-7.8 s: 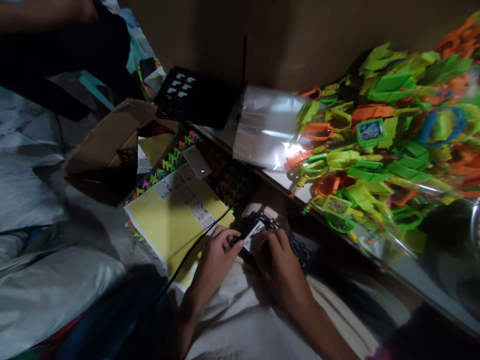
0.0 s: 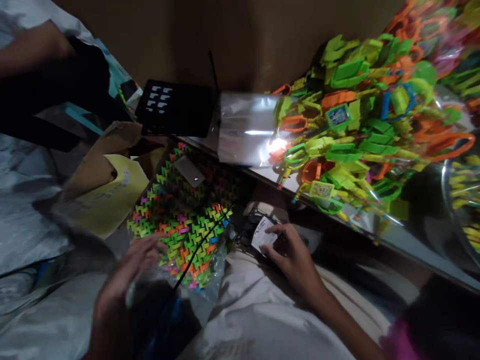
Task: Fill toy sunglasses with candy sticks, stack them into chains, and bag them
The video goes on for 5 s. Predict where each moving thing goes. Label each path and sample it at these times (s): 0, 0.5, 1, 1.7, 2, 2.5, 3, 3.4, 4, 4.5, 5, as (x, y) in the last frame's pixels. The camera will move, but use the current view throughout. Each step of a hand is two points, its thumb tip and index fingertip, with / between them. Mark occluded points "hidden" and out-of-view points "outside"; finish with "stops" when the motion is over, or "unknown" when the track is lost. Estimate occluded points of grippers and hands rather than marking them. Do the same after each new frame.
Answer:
black perforated plastic tray: (259, 236) (265, 236) (268, 238) (266, 245) (274, 246) (312, 263) (287, 249) (286, 250) (299, 244) (305, 253) (310, 248)
white printed label: (263, 235) (254, 236) (250, 236) (252, 242) (269, 253) hidden hidden hidden hidden hidden hidden
green candy-stick toy: hidden hidden hidden hidden hidden hidden hidden hidden (413, 237) (358, 226) (352, 221)
left hand: (158, 241)/(163, 235) (246, 244)/(244, 225) (245, 240)/(244, 227) (241, 247)/(241, 233) (257, 252)/(252, 236) (304, 234)/(299, 227) (286, 243)/(288, 236) (280, 240)/(284, 228) (305, 228)/(301, 220) (315, 239)/(309, 216) (318, 231)/(315, 209)
right hand: (266, 243)/(267, 234) (260, 246)/(258, 238) (260, 248)/(255, 241) (260, 237)/(272, 223) (285, 248)/(282, 242) (363, 299)/(350, 285) (354, 253)/(337, 230) (350, 221)/(335, 209) (374, 224)/(382, 227) (330, 214)/(323, 213) (322, 211)/(321, 213)

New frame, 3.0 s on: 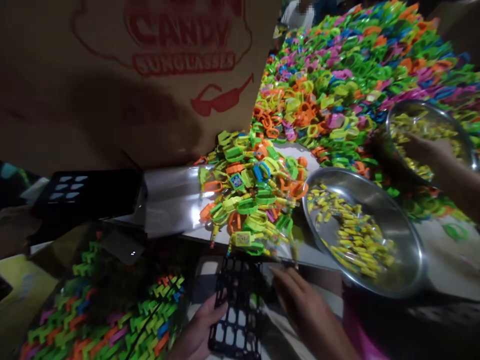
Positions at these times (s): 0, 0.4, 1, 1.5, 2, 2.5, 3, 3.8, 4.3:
black perforated plastic tray: (237, 308) (239, 307) (245, 297) (250, 307) (249, 301) (251, 314) (254, 322) (251, 297) (250, 302)
green candy-stick toy: hidden hidden (301, 264) (271, 266) (267, 264) (268, 274) (240, 275) (237, 249) (241, 251)
yellow candy-stick toy: hidden hidden hidden hidden hidden hidden hidden (292, 257) (258, 270)
left hand: (230, 305)/(235, 292) (225, 302)/(233, 282) (241, 280)/(244, 268) (249, 290)/(248, 262) (247, 282)/(248, 256) (247, 293)/(245, 261) (243, 297)/(243, 276) (243, 268)/(244, 261) (242, 271)/(240, 264)
right hand: (280, 291)/(265, 272) (271, 260)/(263, 249) (279, 261)/(286, 260) (250, 263)/(249, 261) (244, 262)/(247, 263) (248, 271)/(247, 274) (254, 274)/(247, 256) (265, 252)/(266, 253) (248, 269)/(250, 276)

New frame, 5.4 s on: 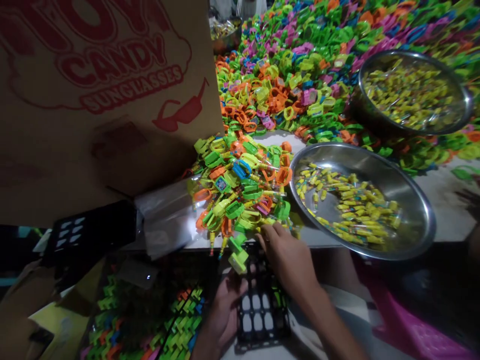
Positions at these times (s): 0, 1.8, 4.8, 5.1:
black perforated plastic tray: (260, 298) hidden (269, 277) (272, 276)
green candy-stick toy: (238, 243) hidden (243, 230) (247, 228)
yellow candy-stick toy: (239, 261) hidden (245, 248) (249, 247)
yellow candy-stick toy: hidden hidden (302, 231) (322, 303)
right hand: (259, 234)/(262, 237) (258, 285)/(244, 280) (306, 246)/(308, 255) (289, 294)/(289, 295)

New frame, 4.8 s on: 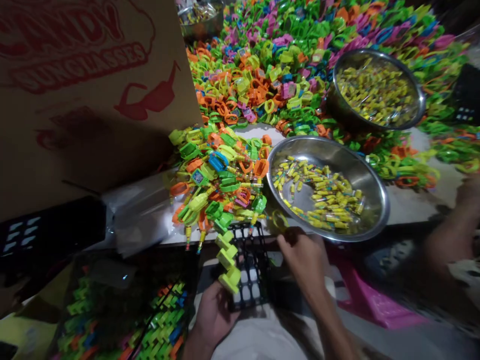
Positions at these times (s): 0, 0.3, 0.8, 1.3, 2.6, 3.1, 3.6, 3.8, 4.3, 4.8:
black perforated plastic tray: (248, 266) (250, 265) (250, 262) (253, 258) (248, 262) (251, 259) (255, 258) (256, 258) (252, 282) (250, 279)
yellow candy-stick toy: (279, 221) (292, 285) (245, 302) (240, 301) (232, 302) (239, 298) (242, 296) (243, 295) (235, 310) (229, 303)
green candy-stick toy: hidden hidden hidden hidden (298, 284) (261, 324) (251, 320) (251, 322) (239, 335) (231, 330)
left hand: (235, 279)/(236, 257) (229, 270)/(241, 258) (228, 268)/(236, 266) (234, 276)/(234, 281) (231, 279)/(227, 283) (236, 281)/(232, 282) unknown
right hand: (282, 234)/(284, 242) (262, 280)/(265, 281) (237, 308)/(237, 311) (232, 304)/(231, 312) (265, 281)/(266, 285) (247, 325)/(253, 332) (252, 333)/(241, 321) (259, 309)/(250, 307) (272, 222)/(262, 213) (292, 241)/(286, 247)

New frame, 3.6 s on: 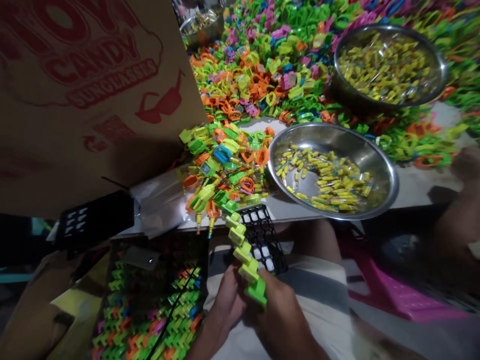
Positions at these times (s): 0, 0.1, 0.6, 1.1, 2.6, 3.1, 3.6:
black perforated plastic tray: (260, 240) (261, 240) (258, 261) (257, 259) (265, 266) (260, 264) (254, 262)
green candy-stick toy: (231, 208) (231, 208) (231, 215) (230, 211) (235, 213) (228, 215) (220, 217)
yellow candy-stick toy: (234, 221) (235, 221) (234, 230) (232, 224) (240, 228) (232, 229) (225, 230)
yellow candy-stick toy: (238, 235) (238, 235) (236, 245) (233, 239) (242, 243) (235, 244) (228, 244)
yellow candy-stick toy: (243, 254) (243, 253) (240, 265) (235, 258) (246, 262) (239, 262) (233, 262)
yellow candy-stick toy: (249, 272) (249, 271) (243, 285) (237, 278) (249, 281) (244, 281) (238, 281)
green candy-stick toy: (257, 292) (257, 292) (247, 305) (240, 301) (253, 303) (249, 302) (245, 301)
yellow candy-stick toy: hidden hidden hidden (269, 206) (244, 213) (236, 212) (229, 210)
right hand: (258, 303)/(248, 292) (263, 281)/(255, 280) (275, 207)/(267, 200) (294, 222)/(288, 228) (249, 221)/(245, 226) (250, 209)/(242, 207) (255, 230)/(250, 226)

